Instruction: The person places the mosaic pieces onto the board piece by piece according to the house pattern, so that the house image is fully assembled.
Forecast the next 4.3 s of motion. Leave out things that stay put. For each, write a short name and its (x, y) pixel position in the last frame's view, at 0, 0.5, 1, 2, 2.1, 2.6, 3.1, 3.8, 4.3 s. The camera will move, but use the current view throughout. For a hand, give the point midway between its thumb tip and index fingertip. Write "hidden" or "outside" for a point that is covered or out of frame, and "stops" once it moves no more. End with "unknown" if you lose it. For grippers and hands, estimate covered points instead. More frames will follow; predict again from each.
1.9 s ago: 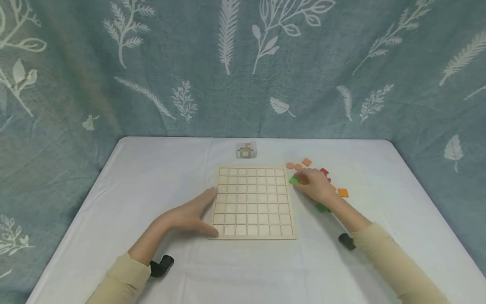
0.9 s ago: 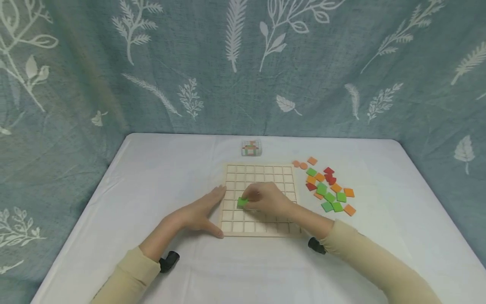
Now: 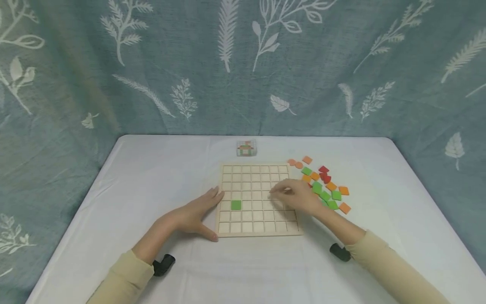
dark green square tile: (317, 185) (317, 185) (315, 184) (263, 201) (255, 207) (237, 216) stops
right hand: (262, 193) (308, 182) (304, 183) (255, 201) (247, 207) (230, 217) (229, 216) (268, 197) (297, 191)

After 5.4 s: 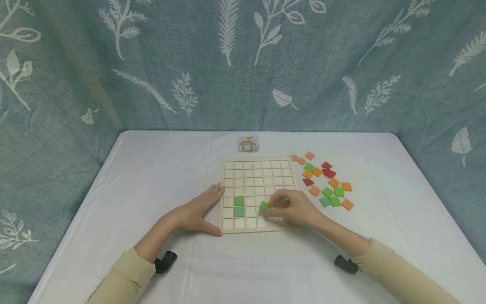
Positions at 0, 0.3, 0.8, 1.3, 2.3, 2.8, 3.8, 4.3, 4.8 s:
light green square tile: (265, 207) (245, 221) (240, 223) stops
salmon square tile: (314, 191) (314, 191) (314, 191) (314, 191) (314, 191) (314, 191) (285, 200) (254, 222) (251, 222)
right hand: (258, 208) (240, 223) (234, 223) (233, 223) (302, 187) (312, 186) (275, 200) (246, 222) (243, 223)

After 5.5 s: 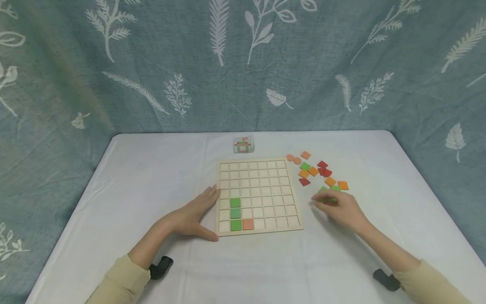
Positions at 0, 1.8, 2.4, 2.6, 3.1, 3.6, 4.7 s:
light green square tile: (332, 201) (332, 201) (332, 201) (331, 201) (331, 201) (321, 203) (272, 201)
right hand: (302, 200) (250, 224) (269, 210) (289, 204) (319, 200) (311, 202) (263, 201)

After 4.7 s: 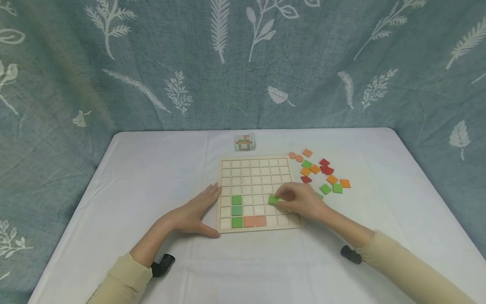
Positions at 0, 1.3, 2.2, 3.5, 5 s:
dark green square tile: (321, 198) (321, 198) (319, 196) (289, 202) (269, 210)
right hand: (264, 200) (262, 196) (307, 195) (279, 200) (281, 196)

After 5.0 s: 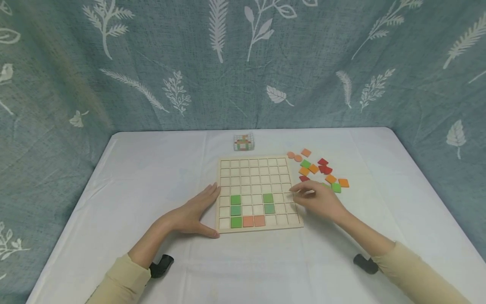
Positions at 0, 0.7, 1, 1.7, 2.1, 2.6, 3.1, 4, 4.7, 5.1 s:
light green square tile: hidden (325, 188) (324, 188) (284, 208) (274, 219) stops
orange square tile: (330, 179) (330, 179) (330, 179) (330, 179) (330, 179) (330, 179) (330, 179) (331, 178) (314, 176) (279, 178)
right hand: (281, 194) (312, 187) (311, 187) (273, 207) (264, 218) (261, 220) (271, 201) (321, 178) (305, 176) (270, 178)

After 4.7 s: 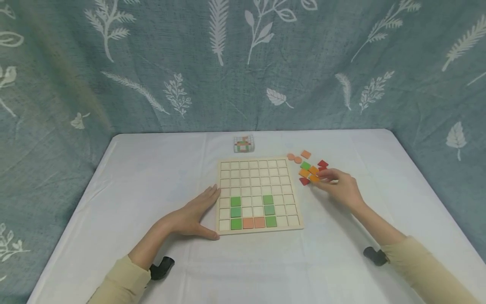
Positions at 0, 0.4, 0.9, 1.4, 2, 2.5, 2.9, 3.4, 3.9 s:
orange square tile: (314, 179) (279, 180) (241, 189) (235, 192) stops
orange square tile: (305, 173) (305, 173) (305, 173) (305, 173) (305, 173) (305, 173) (303, 173) (300, 172) (274, 177)
right hand: (305, 179) (269, 180) (233, 189) (229, 190) (248, 183) (292, 173) (294, 172) (290, 172) (264, 176)

